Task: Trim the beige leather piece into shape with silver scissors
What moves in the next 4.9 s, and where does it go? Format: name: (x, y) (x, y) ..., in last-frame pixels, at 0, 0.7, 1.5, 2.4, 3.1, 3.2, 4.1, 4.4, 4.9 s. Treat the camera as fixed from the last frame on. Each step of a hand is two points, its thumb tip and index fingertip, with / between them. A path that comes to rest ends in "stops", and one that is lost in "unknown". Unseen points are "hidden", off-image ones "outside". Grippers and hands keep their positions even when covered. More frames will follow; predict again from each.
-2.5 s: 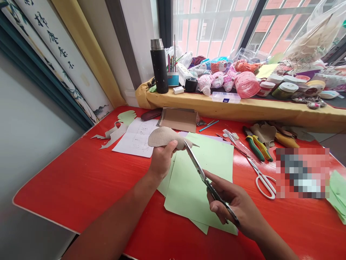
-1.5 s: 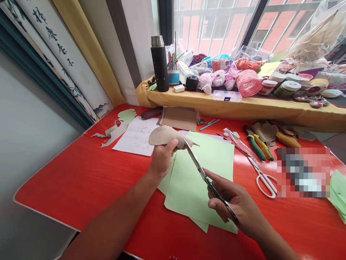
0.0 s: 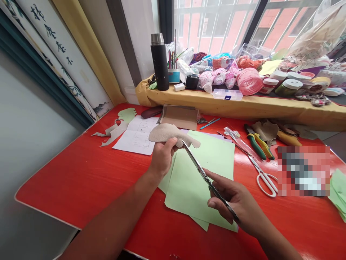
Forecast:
beige leather piece: (174, 134) (173, 135) (175, 136) (179, 143) (177, 143) stops
left hand: (178, 137)/(178, 136) (176, 135)/(176, 134) (177, 136)/(178, 137) (183, 140)/(186, 144) (185, 141)/(186, 152) (184, 141)/(185, 152) (184, 141)/(183, 154) stops
right hand: (206, 197)/(197, 169) (211, 200)/(198, 169) (206, 200)/(197, 168) (205, 189)/(199, 167) (205, 188)/(197, 170) (208, 189)/(198, 170) (206, 191)/(199, 172) stops

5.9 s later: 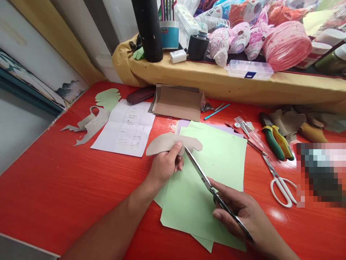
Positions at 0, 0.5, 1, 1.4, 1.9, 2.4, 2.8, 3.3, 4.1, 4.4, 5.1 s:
beige leather piece: (173, 142) (173, 142) (173, 142) (172, 143) (173, 142) (173, 142) (173, 142) (161, 142) (177, 157) (178, 160) (186, 165)
silver scissors: (213, 190) (212, 191) (212, 191) (211, 191) (212, 191) (212, 190) (212, 191) (228, 214) (231, 190) (230, 202) outside
left hand: (181, 142)/(178, 160) (181, 142)/(179, 160) (181, 142)/(179, 160) (181, 142)/(178, 159) (181, 141)/(178, 159) (182, 141)/(179, 161) (183, 141)/(179, 160) (176, 137)/(176, 151) (199, 157)/(195, 165) (205, 163)/(195, 170) (204, 164)/(196, 180)
right hand: (211, 208)/(202, 179) (212, 213)/(201, 179) (210, 208)/(201, 178) (208, 205)/(200, 178) (211, 208)/(201, 180) (209, 206)/(200, 179) (211, 209)/(201, 179) (226, 231)/(204, 177) (212, 192)/(214, 165) (220, 204)/(209, 170) (209, 174)/(210, 179)

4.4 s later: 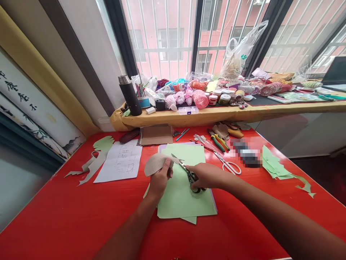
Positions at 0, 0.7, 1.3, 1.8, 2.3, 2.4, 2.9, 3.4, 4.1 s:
beige leather piece: (159, 162) (165, 164) (187, 160) (180, 175) (178, 171) (177, 172) (177, 172) (176, 172) (181, 175)
silver scissors: (189, 173) (198, 177) stops
left hand: (171, 156)/(172, 168) (173, 160)/(174, 175) (165, 159)/(169, 171) (182, 168)/(180, 169) (182, 165)/(180, 167) (180, 166)/(179, 167) (181, 163)/(180, 163) (180, 163)/(177, 163) (185, 169)/(182, 163)
right hand: (195, 189)/(184, 170) (175, 162)/(180, 169) (189, 160)/(193, 166) (185, 168)/(189, 174) (184, 170)/(185, 173) (184, 169)/(185, 173) (190, 157)/(193, 162) (184, 166)/(184, 167) (184, 168)/(184, 170)

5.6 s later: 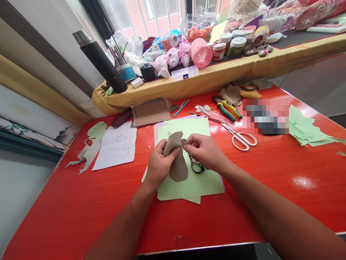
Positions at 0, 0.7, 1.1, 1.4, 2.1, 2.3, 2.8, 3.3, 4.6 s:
beige leather piece: (177, 155) (175, 157) (172, 154) (175, 156) (172, 157) (172, 160) (177, 159) (177, 158) (169, 154)
left hand: (181, 147)/(178, 146) (178, 147)/(174, 144) (175, 142)/(170, 137) (178, 145)/(173, 138) (176, 143)/(171, 140) (178, 146)/(175, 141) (189, 158)/(188, 154) (186, 154)/(188, 151) (180, 157)/(181, 153)
right hand: (183, 146)/(188, 149) (192, 140)/(195, 141) (184, 137)/(189, 147) (181, 144)/(181, 144) (184, 140)/(187, 147) (185, 134)/(187, 141) (181, 140)/(188, 146) (180, 140)/(187, 146) (179, 141)/(185, 146)

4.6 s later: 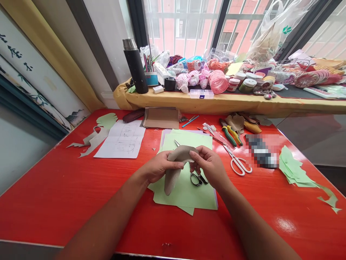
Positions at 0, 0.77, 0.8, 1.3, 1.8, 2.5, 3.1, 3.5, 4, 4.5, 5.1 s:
beige leather piece: (176, 160) (165, 146) (165, 146) (163, 143) (164, 144) (166, 146) (167, 147) (170, 149) (170, 150) stops
silver scissors: (194, 174) (194, 174) (194, 174) (189, 164) (190, 162) (200, 191) (201, 189) (204, 189) (204, 190) (204, 192) (203, 194)
left hand: (186, 165)/(185, 162) (174, 147)/(170, 149) (174, 147)/(170, 149) (172, 146)/(168, 148) (172, 147)/(169, 147) (173, 148)/(171, 148) (172, 150)/(171, 151) (174, 151)/(173, 152) (175, 154)/(173, 154) stops
right hand: (189, 151)/(192, 157) (191, 155)/(190, 156) (193, 156)/(191, 157) (197, 174)/(198, 170) (194, 173)/(192, 167) (205, 203)/(197, 181) (218, 209)/(197, 184) (220, 205)/(200, 183) (222, 209)/(201, 187) (218, 210)/(199, 187) (221, 213)/(199, 190)

